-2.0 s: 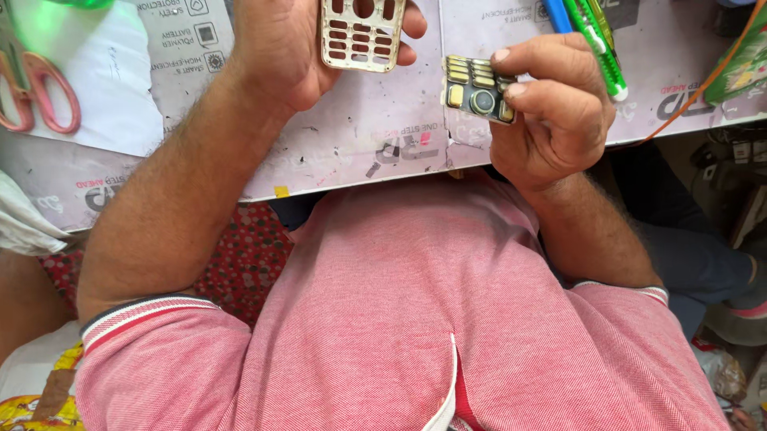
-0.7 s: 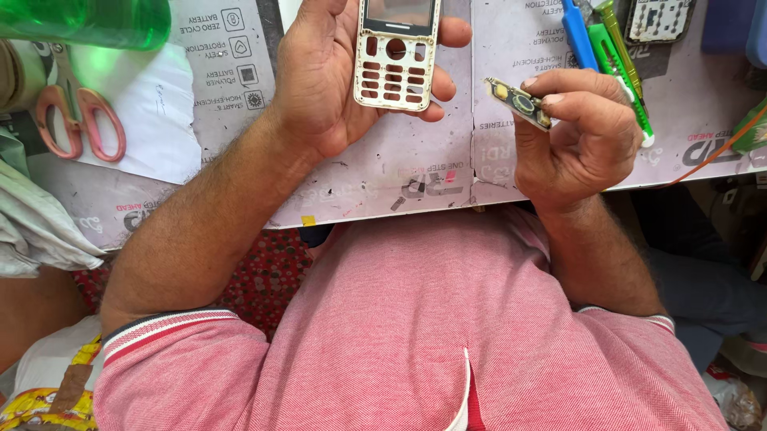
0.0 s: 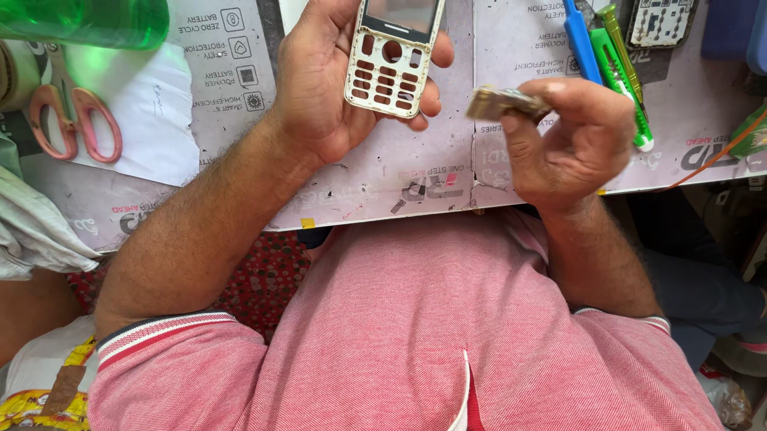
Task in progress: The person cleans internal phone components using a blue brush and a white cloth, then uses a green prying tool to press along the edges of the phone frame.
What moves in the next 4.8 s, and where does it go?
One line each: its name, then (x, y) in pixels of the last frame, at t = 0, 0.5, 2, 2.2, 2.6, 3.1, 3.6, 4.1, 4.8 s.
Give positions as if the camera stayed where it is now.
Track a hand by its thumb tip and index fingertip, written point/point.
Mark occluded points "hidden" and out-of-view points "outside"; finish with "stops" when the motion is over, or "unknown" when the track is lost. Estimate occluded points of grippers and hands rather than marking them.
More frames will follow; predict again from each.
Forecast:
white phone front housing: (393, 43) (402, 46) (416, 81) (403, 84) (399, 79) (393, 81) (393, 81) (393, 80) (395, 70)
rubber phone keypad: (506, 104) (467, 124) (445, 119) stops
lime green screwdriver: (623, 53) (623, 53) (604, 57) (640, 48) (520, 102) (460, 116) (456, 119) (468, 112) (443, 124)
left hand: outside/(427, 23) outside/(423, 15) (402, 39)/(444, 43) outside/(441, 52) outside/(435, 58) (369, 8)/(428, 25) (369, 6)/(426, 29) (367, 9)/(423, 32) (365, 8)/(417, 53)
right hand: (508, 111)/(556, 91) (475, 123)/(495, 100) (618, 92)/(627, 65) (635, 90)/(638, 68) (491, 116)/(520, 84) (446, 130)/(467, 112) (439, 122)/(448, 101) (448, 111)/(461, 98) (422, 124)/(446, 113)

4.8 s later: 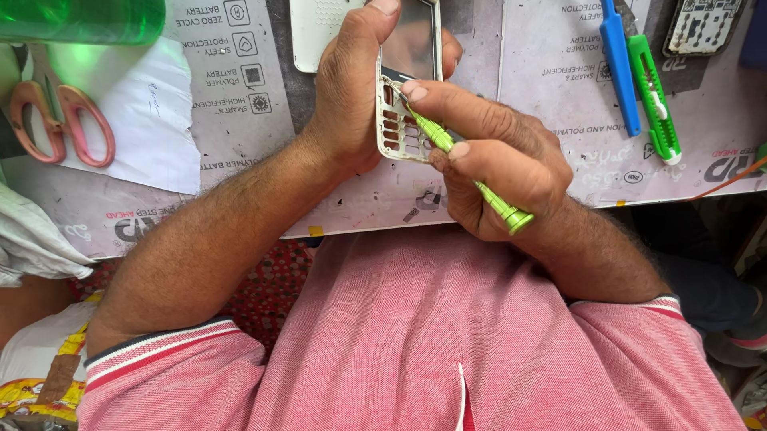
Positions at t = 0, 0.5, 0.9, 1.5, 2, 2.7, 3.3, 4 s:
white phone front housing: (409, 74) (411, 81) (409, 79) (410, 80) (411, 84) (412, 85) (414, 91) (415, 92)
lime green screwdriver: (465, 165) (509, 117) (506, 118) (503, 119) (505, 127) (518, 112) (524, 129) (509, 138)
left hand: (376, 2)/(434, 55) outside/(448, 57) (381, 1)/(439, 44) (378, 3)/(441, 59) (381, 6)/(442, 65) (383, 1)/(446, 51) (385, 9)/(448, 64) (388, 11)/(444, 70)
right hand: (439, 152)/(467, 147) (484, 121)/(514, 95) (474, 119)/(505, 97) (470, 130)/(496, 106) (472, 133)/(504, 108) (489, 114)/(517, 92) (496, 120)/(524, 93) (477, 138)/(510, 108)

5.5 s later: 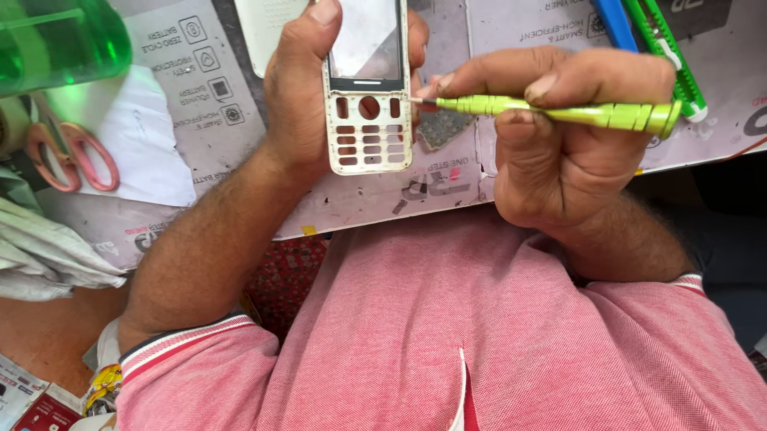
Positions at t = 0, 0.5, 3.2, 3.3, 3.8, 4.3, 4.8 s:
white phone front housing: (368, 81) (370, 79) hidden (399, 67) (392, 74) (402, 82) (416, 61)
rubber phone keypad: (442, 125) (442, 125) (456, 107) (440, 107) (434, 109) (443, 126) (425, 82)
lime green screwdriver: (549, 111) (527, 114) hidden hidden (577, 99) stops
right hand: (510, 124)/(547, 85) (491, 123)/(527, 87) (483, 125)/(481, 98) (458, 127)/(470, 98) (455, 136)/(469, 144) (459, 137)/(468, 161) (447, 87)/(469, 65)

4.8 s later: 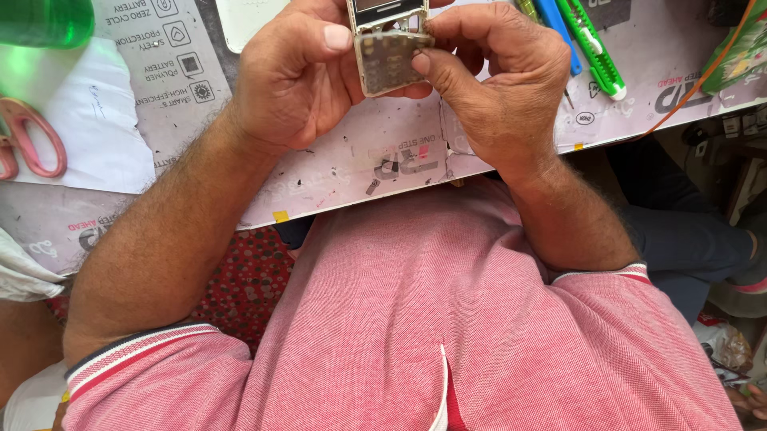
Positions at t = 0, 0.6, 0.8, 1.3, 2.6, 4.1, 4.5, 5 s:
white phone front housing: (391, 22) (391, 20) (394, 20) (391, 15) (408, 17) (409, 12) (409, 8) (402, 8)
rubber phone keypad: (394, 62) (396, 62) (397, 61) (396, 55) (414, 60) (408, 26) (407, 27) (405, 49)
left hand: (336, 35)/(397, 9) (376, 76)/(404, 11) (375, 77)/(405, 5) (378, 60)/(407, 5) (399, 36)/(394, 34) (407, 47)/(404, 4) (405, 47)/outside (398, 37)/(398, 9)
right hand: (417, 56)/(436, 31) (417, 58)/(439, 33) (417, 56)/(437, 31) (415, 55)/(446, 23) (439, 28)/(427, 24) (431, 53)/(428, 28) (425, 52)/(422, 21) (427, 47)/(416, 25)

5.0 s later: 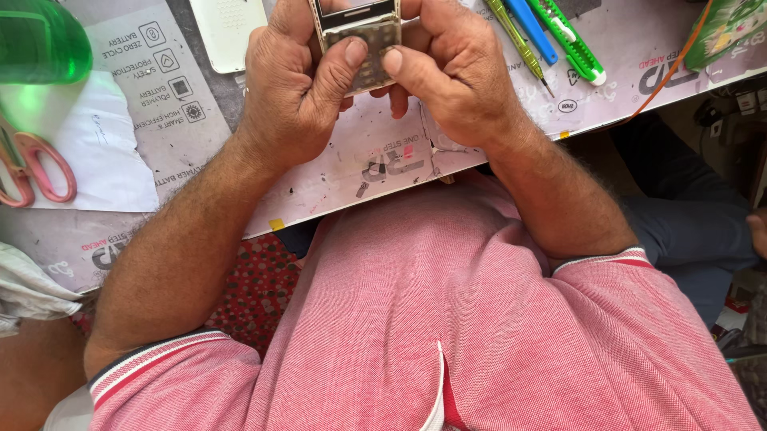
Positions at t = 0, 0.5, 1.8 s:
white phone front housing: (358, 19) (362, 31) (341, 8)
rubber phone keypad: (367, 57) (372, 72) (343, 22)
left hand: (356, 48)/(355, 20) (356, 48)/(345, 26) (330, 32)/outside
right hand: (388, 54)/(377, 34) (388, 44)/(381, 52) (367, 13)/(354, 26)

